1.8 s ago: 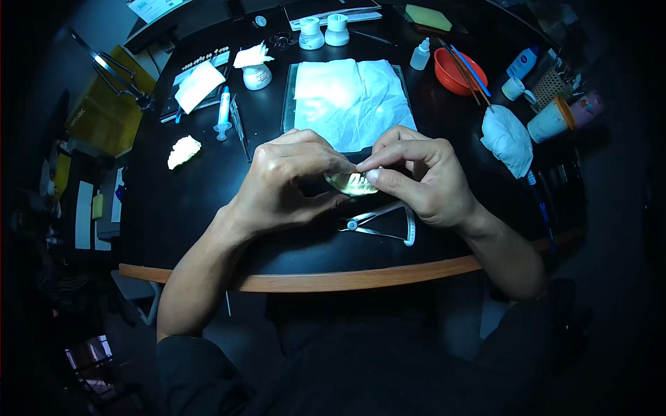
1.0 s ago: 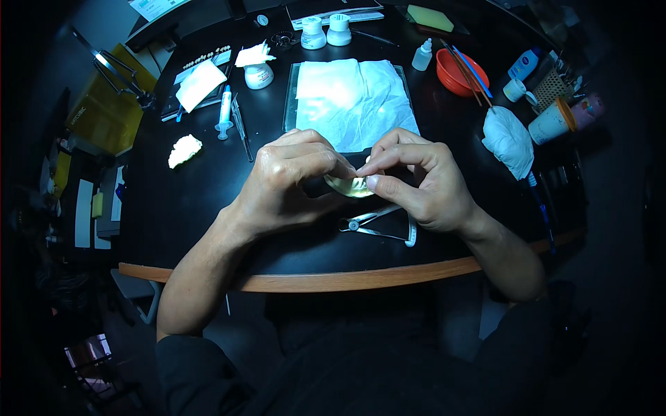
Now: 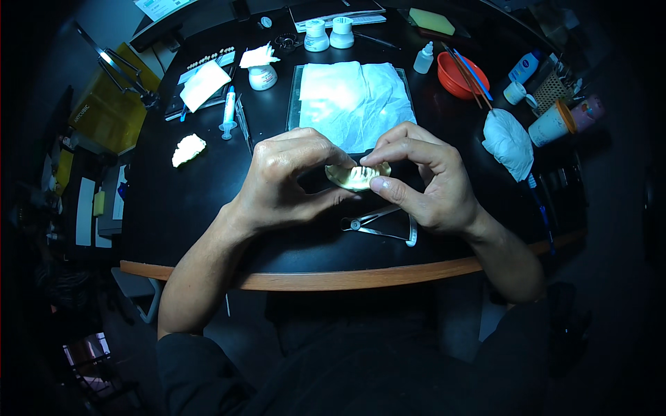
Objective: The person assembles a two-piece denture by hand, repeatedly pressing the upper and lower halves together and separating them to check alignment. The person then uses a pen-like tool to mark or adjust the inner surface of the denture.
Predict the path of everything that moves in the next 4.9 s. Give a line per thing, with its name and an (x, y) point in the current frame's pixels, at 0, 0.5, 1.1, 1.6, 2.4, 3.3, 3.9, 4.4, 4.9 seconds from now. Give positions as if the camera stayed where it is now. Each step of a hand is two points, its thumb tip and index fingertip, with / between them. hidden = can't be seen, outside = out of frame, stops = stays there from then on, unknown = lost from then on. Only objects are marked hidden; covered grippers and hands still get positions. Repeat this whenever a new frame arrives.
horseshoe-shaped lower dental cast: (357, 177) (360, 175) (362, 184) (355, 184) (363, 172) (369, 164) (369, 175) stops
left hand: (343, 190)/(347, 165) (348, 191)/(348, 163) (354, 204)/(351, 172) (352, 208)/(354, 170) (348, 192)/(351, 166) (350, 176)/(359, 144) (351, 187)/(367, 152) (350, 189)/(370, 155) (344, 178)/(365, 161)
right hand: (376, 186)/(367, 166) (373, 196)/(367, 167) (375, 202)/(372, 181) (373, 197)/(369, 161) (374, 198)/(369, 122) (378, 188)/(387, 147) (367, 215)/(376, 188) (359, 225)/(383, 152) (355, 227)/(387, 118)

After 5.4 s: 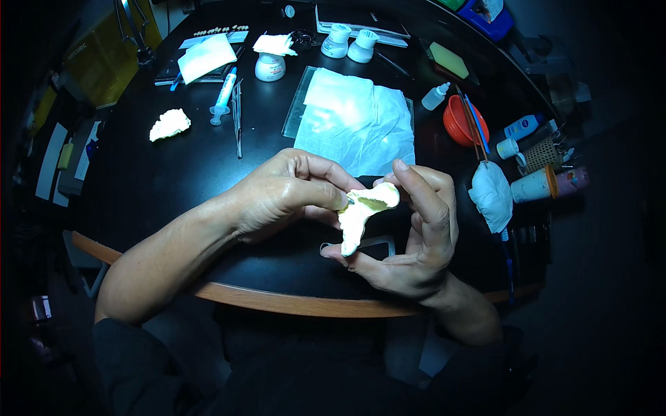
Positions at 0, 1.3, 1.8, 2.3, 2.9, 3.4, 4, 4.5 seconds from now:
horseshoe-shaped lower dental cast: (360, 211) (363, 215) (368, 211) (364, 213) (387, 186) (375, 153) (365, 143) hidden
left hand: (346, 201)/(364, 197) (342, 205)/(346, 203) (343, 196)/(345, 204) (341, 194)/(345, 201) (375, 223)/(394, 153) (371, 182)/(376, 125) (362, 178)/(370, 119) (362, 139)/(367, 119)
right hand: (330, 249)/(392, 164) (335, 247)/(386, 177) (341, 257)/(395, 154) (337, 255)/(392, 167) (387, 237)/(432, 130) (386, 270)/(390, 261) unknown

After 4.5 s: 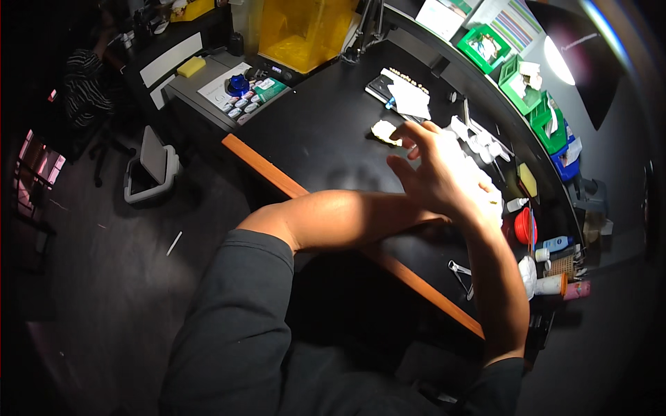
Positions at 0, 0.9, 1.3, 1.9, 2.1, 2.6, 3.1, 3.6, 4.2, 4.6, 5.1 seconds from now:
horseshoe-shaped lower dental cast: hidden hidden (474, 206) (477, 210) (477, 214) (480, 219) stops
rounded upper dental cast: (386, 132) (478, 152) (523, 225) (499, 229) (493, 225) stops
left hand: (495, 212)/(497, 203) (481, 214)/(487, 202) (475, 222)/(483, 199) (473, 227)/(484, 198) (473, 231)/(484, 202) (473, 237)/(488, 208) (477, 234)/(488, 204) (476, 237)/(488, 207) (478, 229)/(481, 212) (477, 231)/(480, 210) (475, 237)/(495, 196)
right hand: (392, 161)/(396, 138) (491, 155)/(477, 128) (505, 229)/(530, 211) (485, 236)/(507, 215) (478, 238)/(502, 212) (476, 243)/(497, 208) (477, 246)/(498, 206) (476, 248)/(497, 208) (482, 240)/(495, 205) (482, 238)/(495, 205) (482, 238)/(503, 208)

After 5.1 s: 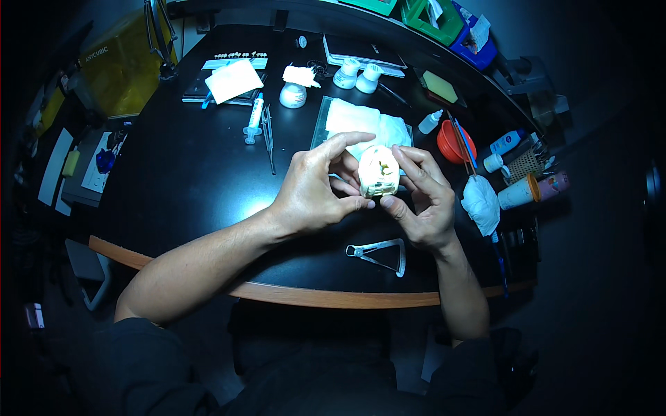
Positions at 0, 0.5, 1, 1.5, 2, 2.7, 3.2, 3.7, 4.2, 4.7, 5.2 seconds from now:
right hand: (379, 201)/(391, 149) (386, 198)/(395, 154) (386, 200)/(397, 155) (388, 205)/(397, 159) (396, 190)/(390, 157) (399, 190)/(390, 161) (400, 187)/(390, 160) (391, 192)/(389, 165) (394, 203)/(401, 172) (398, 209)/(405, 181) (394, 193)/(396, 167)

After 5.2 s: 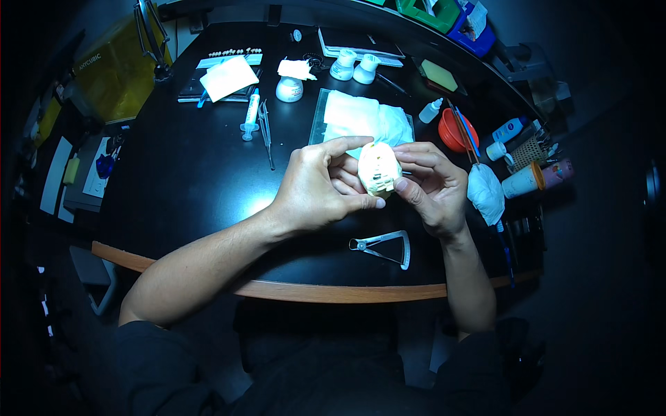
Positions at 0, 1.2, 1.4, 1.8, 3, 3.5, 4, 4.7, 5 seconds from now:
left hand: (376, 203)/(372, 141) (372, 195)/(372, 137) (373, 194)/(377, 136) (377, 201)/(380, 137) (378, 205)/(376, 149) (379, 199)/(374, 155) (379, 198)/(372, 153) (374, 197)/(378, 136) (373, 195)/(383, 138)
right hand: (396, 185)/(397, 158) (399, 194)/(401, 160) (401, 194)/(405, 163) (401, 195)/(408, 166) (395, 184)/(394, 155) (399, 182)/(394, 153) (399, 181)/(397, 153) (399, 198)/(405, 170) (400, 201)/(410, 173)

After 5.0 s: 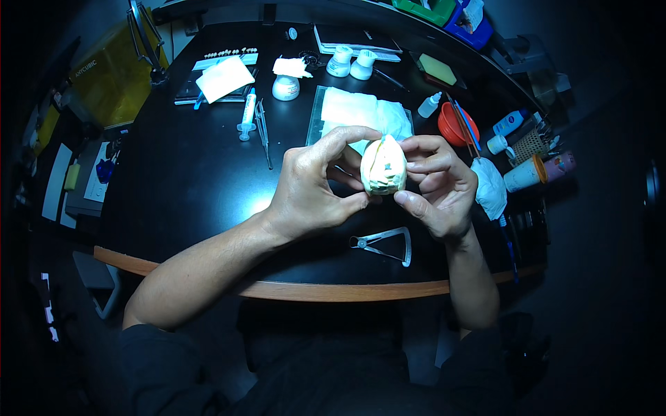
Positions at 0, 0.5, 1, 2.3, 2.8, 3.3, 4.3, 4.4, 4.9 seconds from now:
left hand: (373, 192)/(381, 134) (377, 197)/(386, 148) (378, 202)/(374, 146) (383, 187)/(377, 167) (377, 194)/(371, 156) (377, 198)/(369, 145) (372, 190)/(374, 143) stops
right hand: (400, 198)/(409, 169) (406, 208)/(414, 181) (401, 185)/(399, 156) (402, 172)/(396, 153) (398, 176)/(393, 158) (397, 180)/(394, 160) (398, 194)/(404, 176) (397, 193)/(405, 175) (399, 189)/(407, 171)

